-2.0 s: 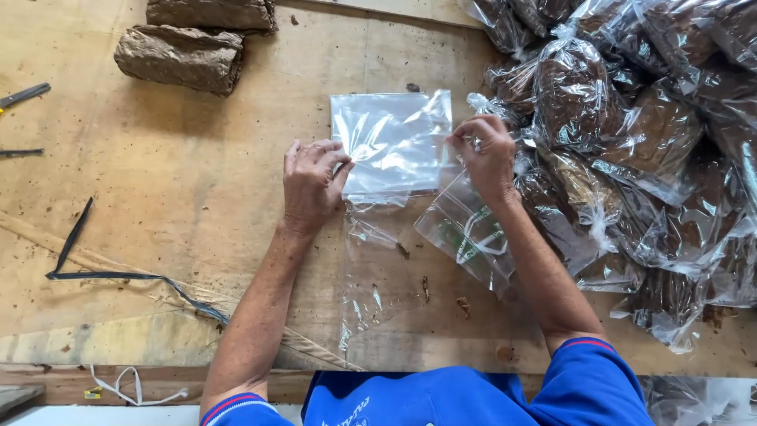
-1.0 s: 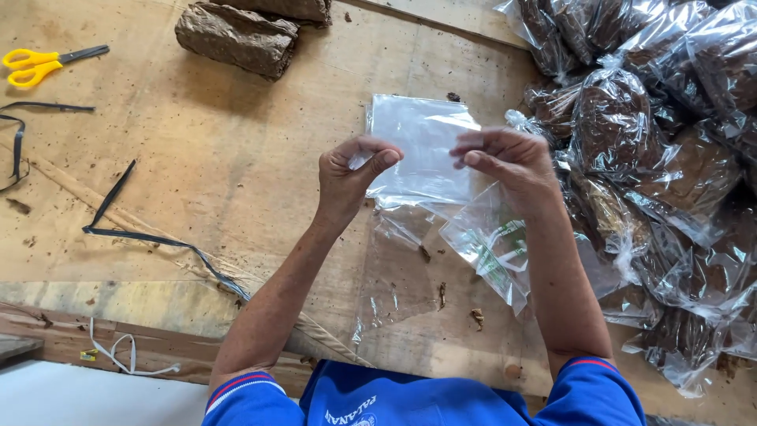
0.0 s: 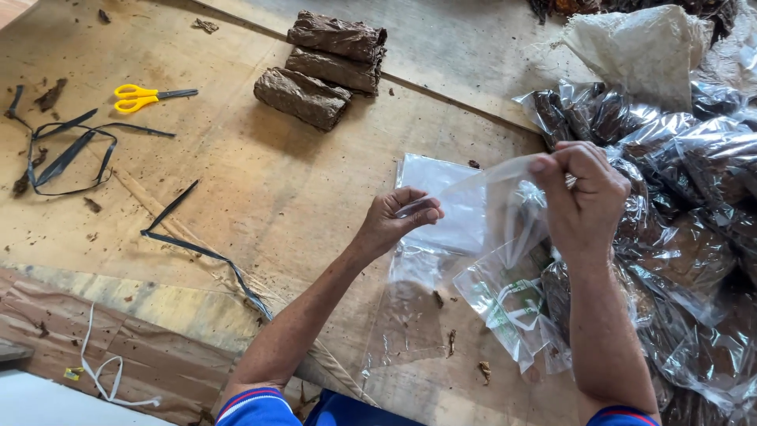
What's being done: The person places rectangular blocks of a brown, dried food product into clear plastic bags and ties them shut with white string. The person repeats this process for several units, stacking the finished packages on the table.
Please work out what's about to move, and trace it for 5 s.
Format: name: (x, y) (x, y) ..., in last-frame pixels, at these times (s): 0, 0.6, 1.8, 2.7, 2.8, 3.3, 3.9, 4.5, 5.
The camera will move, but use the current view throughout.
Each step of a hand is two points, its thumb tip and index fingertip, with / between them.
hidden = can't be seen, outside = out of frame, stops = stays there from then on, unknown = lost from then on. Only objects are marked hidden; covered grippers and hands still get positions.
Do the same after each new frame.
clear plastic bag: (491, 204) (457, 219) (419, 227) (414, 250) (411, 247) (394, 244) (391, 238) (403, 234) (423, 247)
left hand: (436, 216)/(431, 204) (391, 198)/(390, 196) (458, 247)/(469, 231) (449, 250)/(453, 240) (447, 244)/(452, 235) (455, 260)/(451, 261) (453, 255)/(453, 251) (457, 262)/(451, 239) (457, 243)/(450, 240)
right hand: (535, 156)/(545, 174) (535, 209)/(537, 211) (486, 230)/(488, 227) (463, 243)/(451, 249) (461, 244)/(447, 240) (453, 268)/(459, 266) (448, 264)/(454, 257) (465, 259)/(466, 259) (486, 257)/(467, 244)

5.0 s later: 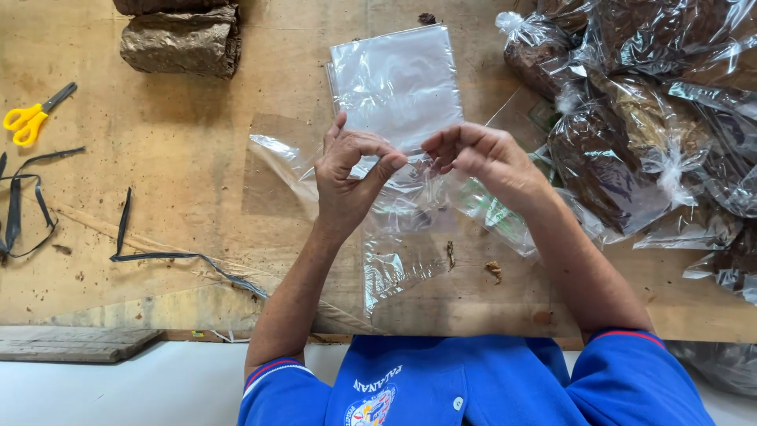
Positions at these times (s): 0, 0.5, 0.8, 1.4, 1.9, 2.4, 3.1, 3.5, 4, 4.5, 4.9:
clear plastic bag: (367, 178) (367, 185) (369, 175) (398, 156) (407, 138) (413, 109) (556, 50) (522, 56) (498, 60) (504, 52) (489, 47)
folded brown dried leaf block: (179, 44) (179, 44) (179, 44) (179, 44) (179, 44) (179, 44) (196, 33) (230, 82) (220, 123) (239, 142) (273, 155)
left hand: (405, 157)/(396, 157) (415, 166)/(401, 170) (413, 183)/(372, 149) (414, 159)/(405, 169) (374, 116)/(380, 127) (384, 116)/(378, 129) (161, 45)/outside (196, 101)/(178, 65) (214, 134)/(183, 106) (241, 132)/(214, 144) (292, 179)/(278, 128)
right hand: (446, 162)/(427, 147) (416, 191)/(428, 181) (425, 163)/(434, 166) (452, 146)/(451, 151) (415, 150)/(458, 147) (446, 70)/(459, 105) (594, 53)/(625, 59) (539, 50)/(558, 56) (488, 82)/(505, 83) (495, 55)/(492, 65) (470, 68)/(475, 31)

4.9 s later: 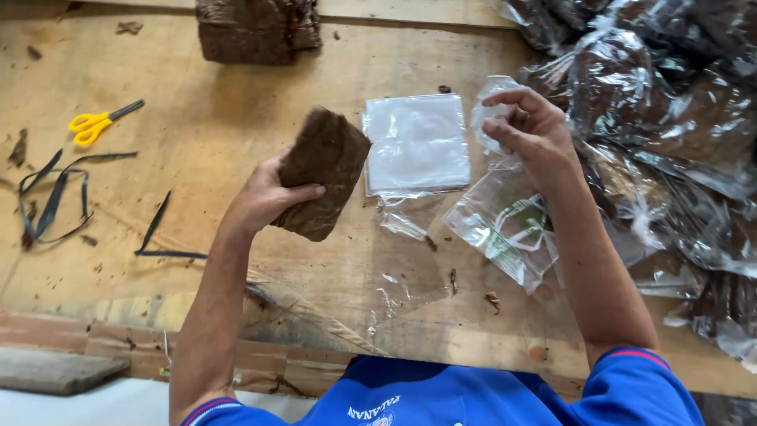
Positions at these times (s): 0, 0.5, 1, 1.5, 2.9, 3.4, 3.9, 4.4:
clear plastic bag: (499, 112) (480, 110) (449, 113) (411, 96) (449, 137) (465, 131) (467, 155) (463, 136)
folded brown dried leaf block: (321, 174) (452, 176) (436, 197) (400, 177) (443, 196) (474, 211) (467, 234) (436, 207)
left hand: (332, 196)/(325, 156) (446, 194)/(439, 157) (445, 194)/(438, 139) (406, 153)/(405, 139) (484, 240)/(446, 158) (438, 173)/(443, 154) (447, 165)/(460, 142) (436, 203)/(406, 138)
right hand: (484, 126)/(489, 101) (473, 92)/(477, 85) (432, 143)/(425, 136) (438, 149)/(431, 129) (445, 187)/(445, 200) (476, 190)/(470, 203) (475, 195)/(450, 215) (440, 196)/(443, 188)

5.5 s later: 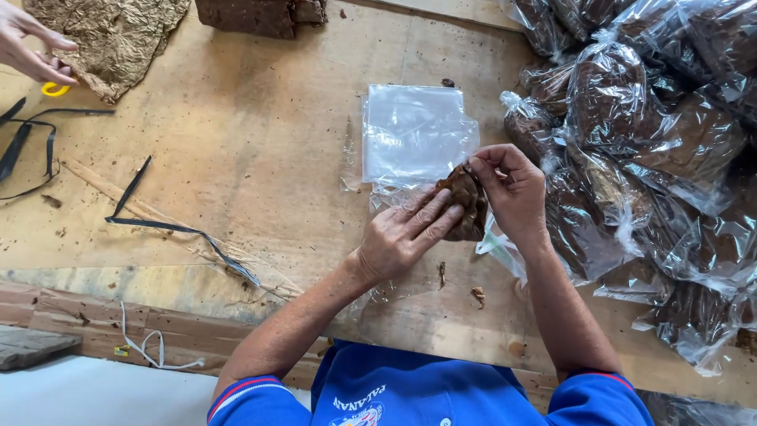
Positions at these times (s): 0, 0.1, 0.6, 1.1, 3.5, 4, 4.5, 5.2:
clear plastic bag: (438, 166) (438, 166) (409, 168) (448, 151) (486, 273) (461, 268) (439, 264) (463, 164)
folded brown dried leaf block: (455, 207) (458, 210) (426, 222) (428, 221) (469, 301) (453, 290) (439, 281) (465, 148)
left hand: (445, 226)/(464, 210) (447, 232)/(469, 221) (430, 198)/(437, 171) (427, 187)/(425, 177) unknown
right hand: (475, 158)/(478, 153) (475, 160)/(476, 156) (462, 173)/(464, 169) (433, 195)/(434, 191) (509, 369)/(485, 360) unknown

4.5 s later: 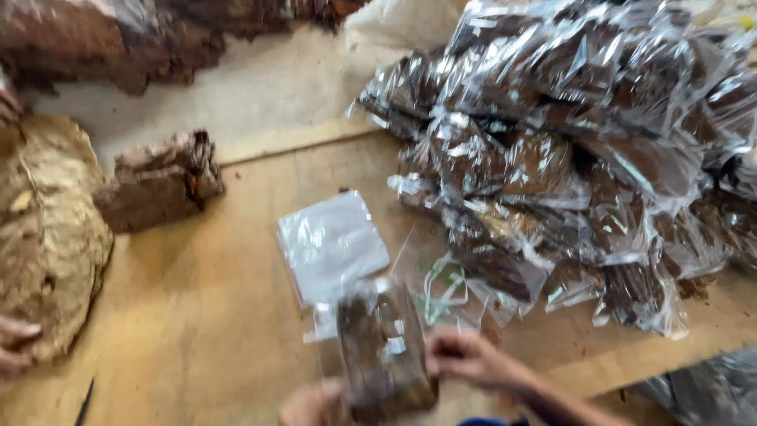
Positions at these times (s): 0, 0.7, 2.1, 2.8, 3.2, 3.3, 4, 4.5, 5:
clear plastic bag: (378, 337) (326, 259) (334, 265) (296, 278) (264, 298) (257, 312) (315, 291) (327, 283) (330, 275)
folded brown dried leaf block: (384, 353) (322, 248) (343, 275) (302, 309) (268, 332) (255, 336) (322, 309) (330, 286) (342, 281)
left hand: (359, 411)/(355, 388) (268, 261)/(254, 296) (270, 255)/(253, 280) (226, 240)/(225, 268) (167, 252)/(175, 288) (203, 245)/(212, 276) (315, 258)/(307, 256) (317, 234)/(310, 244) (316, 241)/(312, 254)
right hand: (430, 368)/(429, 364) (366, 194)/(373, 201) (334, 188)/(339, 192) (329, 177)/(333, 143) (352, 143)/(394, 156) (313, 302)/(289, 233) (303, 284)/(300, 254) (308, 295)/(311, 241) (307, 299)/(313, 248)

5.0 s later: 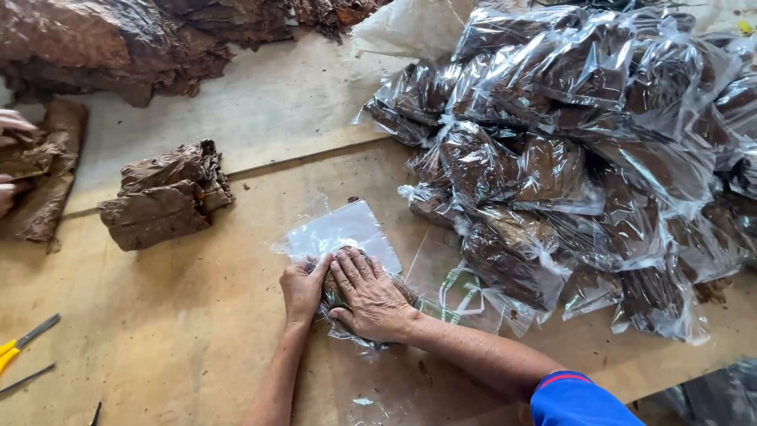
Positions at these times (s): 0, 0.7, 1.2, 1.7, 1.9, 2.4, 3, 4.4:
clear plastic bag: (349, 290) (350, 288) (381, 291) (389, 369) (401, 357) (403, 344) (369, 381) (360, 286)
folded brown dried leaf block: (361, 296) (360, 301) (387, 311) (398, 393) (412, 382) (407, 352) (351, 392) (356, 293)
left hand: (332, 254)/(328, 268) (341, 266)/(328, 268) (417, 307)/(372, 233) (387, 256)/(362, 252) (363, 289)/(357, 271) (357, 309)/(347, 308) (466, 315)/(470, 313) (350, 282)/(348, 279)
right hand: (327, 315)/(331, 262) (345, 283)/(343, 230) (361, 274)/(366, 276) (365, 346)/(374, 345) (369, 311)/(372, 320) (396, 319)/(392, 313) (477, 370)/(453, 373) (360, 264)/(352, 261)

